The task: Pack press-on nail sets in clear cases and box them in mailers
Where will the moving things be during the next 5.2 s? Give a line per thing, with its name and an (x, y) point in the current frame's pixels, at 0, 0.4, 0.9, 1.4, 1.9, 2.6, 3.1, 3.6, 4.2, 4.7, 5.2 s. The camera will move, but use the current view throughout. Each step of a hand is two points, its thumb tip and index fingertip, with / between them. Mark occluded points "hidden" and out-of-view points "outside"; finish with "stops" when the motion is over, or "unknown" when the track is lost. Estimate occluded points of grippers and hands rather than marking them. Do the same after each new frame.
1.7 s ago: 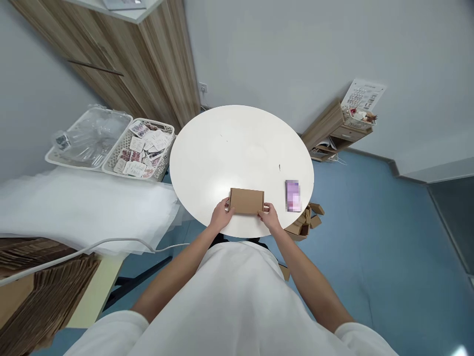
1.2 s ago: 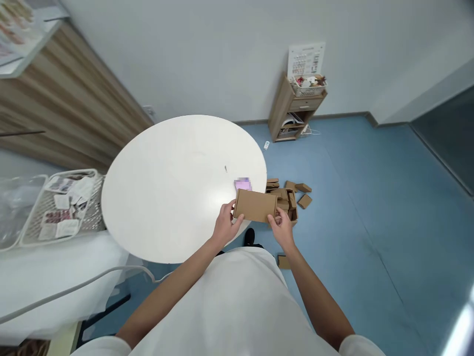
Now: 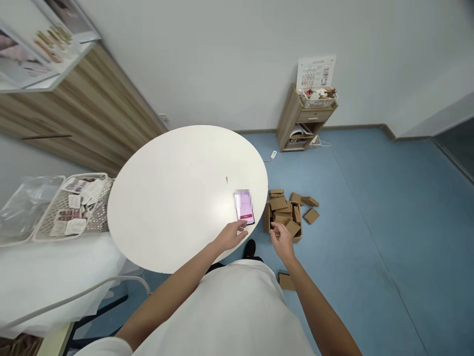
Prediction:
card of pink press-on nails: hidden hidden hidden hidden hidden (85, 228) (60, 222) (66, 225) (138, 233) (167, 229) (174, 227)
left hand: (248, 232)/(249, 223) (171, 254)/(176, 244) (103, 275)/(111, 264) (65, 265)/(69, 260) (64, 233)/(68, 226) (73, 235)/(81, 230) (55, 224)/(62, 221) (59, 226)/(65, 224) (126, 231)/(133, 227) (157, 229)/(158, 232) (163, 234)/(168, 236)
right hand: (273, 230)/(270, 224) (205, 249)/(206, 237) (136, 266)/(135, 260) (94, 244)/(95, 242) (81, 225)/(73, 222) (90, 223)/(88, 223) (56, 213)/(62, 210) (62, 230)/(80, 215) (142, 238)/(154, 224) (176, 229)/(182, 222) (177, 228)/(183, 228)

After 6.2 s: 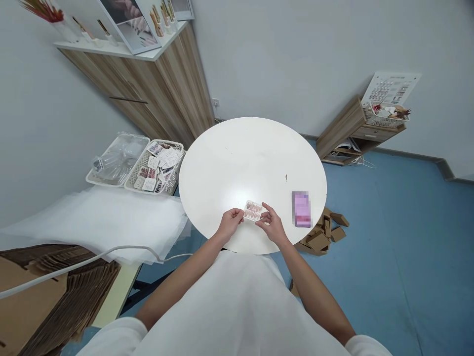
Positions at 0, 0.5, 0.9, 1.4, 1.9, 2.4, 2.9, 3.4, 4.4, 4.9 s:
card of pink press-on nails: (253, 211) (252, 215) (245, 214) (226, 203) (198, 189) (194, 185) (192, 182) stops
left hand: (244, 213)/(244, 217) (244, 227)/(242, 203) (238, 223)/(239, 205) (218, 211)/(220, 196) (191, 197)/(193, 184) (187, 193)/(189, 182) (188, 191)/(187, 180) (188, 191)/(185, 178) (181, 204)/(180, 192) (151, 216)/(150, 209)
right hand: (257, 224)/(263, 204) (257, 225)/(259, 205) (251, 226)/(254, 205) (231, 212)/(234, 196) (202, 196)/(203, 182) (197, 191)/(204, 180) (190, 187)/(201, 178) (190, 186)/(201, 178) (190, 195)/(199, 185) (173, 201)/(174, 197)

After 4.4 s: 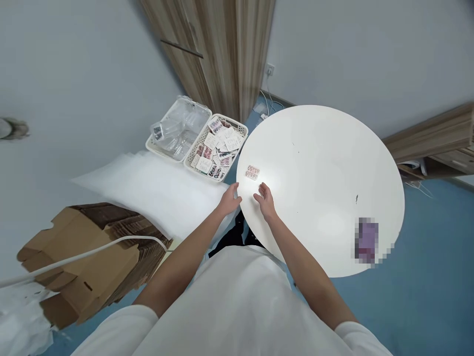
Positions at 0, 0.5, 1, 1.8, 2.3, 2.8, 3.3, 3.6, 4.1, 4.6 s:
clear hinged plastic case: hidden hidden hidden (182, 151) (178, 142) (241, 186) (312, 251) (318, 249) (317, 246) (317, 243)
left hand: (241, 199)/(240, 184) (217, 209)/(214, 199) (175, 165)/(172, 159) (178, 160)/(180, 158) (174, 153)/(171, 148) (230, 193)/(229, 191) (300, 258)/(294, 250) (307, 253)/(302, 245) (311, 261)/(315, 228) (308, 257)/(314, 223)
right hand: (256, 195)/(263, 183) (244, 201)/(242, 194) (195, 160)/(192, 157) (191, 156)/(191, 153) (184, 144)/(180, 133) (251, 182)/(252, 175) (329, 264)/(327, 246) (332, 263)/(328, 250) (329, 258)/(327, 250) (318, 260)/(324, 244)

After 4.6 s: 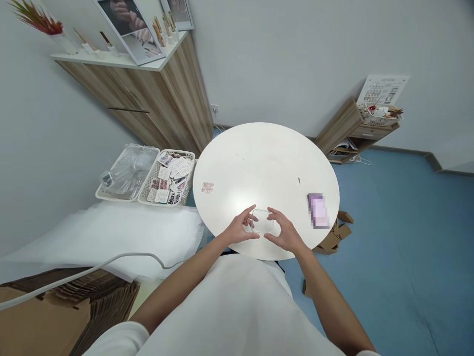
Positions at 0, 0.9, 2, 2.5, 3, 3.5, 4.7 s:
clear hinged plastic case: (262, 222) (273, 221) (270, 227) (266, 226) (264, 225) stops
left hand: (259, 237)/(257, 207) (271, 235)/(267, 209) (264, 238)/(262, 228) (260, 237)/(258, 227) (259, 233)/(256, 222) (260, 233)/(260, 224) (261, 240)/(257, 223)
right hand: (267, 236)/(267, 220) (277, 233)/(278, 219) (281, 214)/(277, 210) (277, 233)/(277, 223) (274, 233)/(273, 223) (274, 232)/(273, 222) (273, 238)/(272, 223)

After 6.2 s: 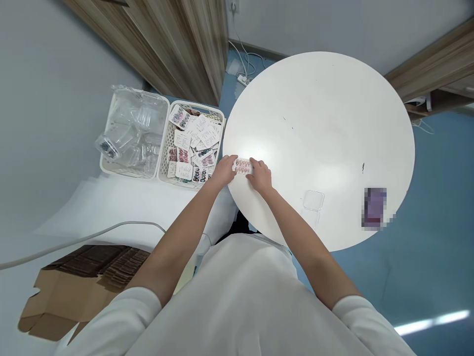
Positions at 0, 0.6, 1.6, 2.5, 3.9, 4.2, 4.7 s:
card of pink press-on nails: (242, 166) (246, 170) (320, 228) (318, 222) (341, 248) stops
clear hinged plastic case: (311, 211) (311, 211) (311, 211) (312, 213) (332, 234) stops
left hand: (235, 172)/(238, 158) (238, 177)/(240, 160) (304, 230)/(309, 214) (301, 226)/(307, 213) (329, 243)/(319, 232) (325, 241)/(318, 232) (322, 236)/(318, 230)
right hand: (248, 175)/(250, 160) (252, 179)/(253, 162) (316, 231)/(320, 215) (314, 226)/(315, 210) (349, 230)/(338, 219) (351, 235)/(343, 223) (350, 240)/(341, 226)

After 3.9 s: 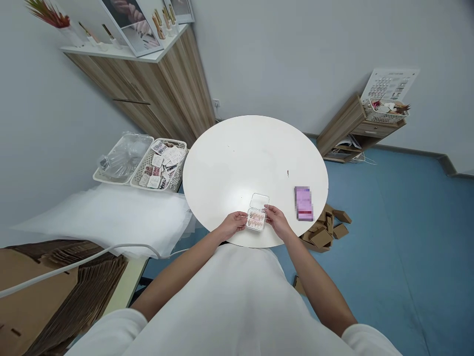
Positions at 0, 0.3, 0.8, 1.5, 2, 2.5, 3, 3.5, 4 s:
card of pink press-on nails: (256, 221) (254, 221) (253, 218) (254, 216) (243, 207) (221, 197) (195, 179) (194, 176) (193, 173)
clear hinged plastic case: (256, 217) (255, 218) (253, 217) (254, 215) (243, 208) (222, 197) (196, 178) (195, 176) (193, 173)
left hand: (249, 220)/(247, 218) (247, 220)/(246, 217) (244, 216)/(245, 215) (249, 222)/(247, 226) (238, 215)/(236, 222) (215, 203)/(217, 199) (193, 186)/(193, 181) (191, 182)/(192, 178) (189, 182)/(190, 177)
right hand: (267, 210)/(264, 207) (266, 212)/(264, 207) (265, 215)/(262, 209) (261, 221)/(262, 218) (249, 221)/(254, 202) (226, 208)/(227, 196) (201, 188)/(204, 178) (198, 185)/(202, 175) (196, 185)/(203, 175)

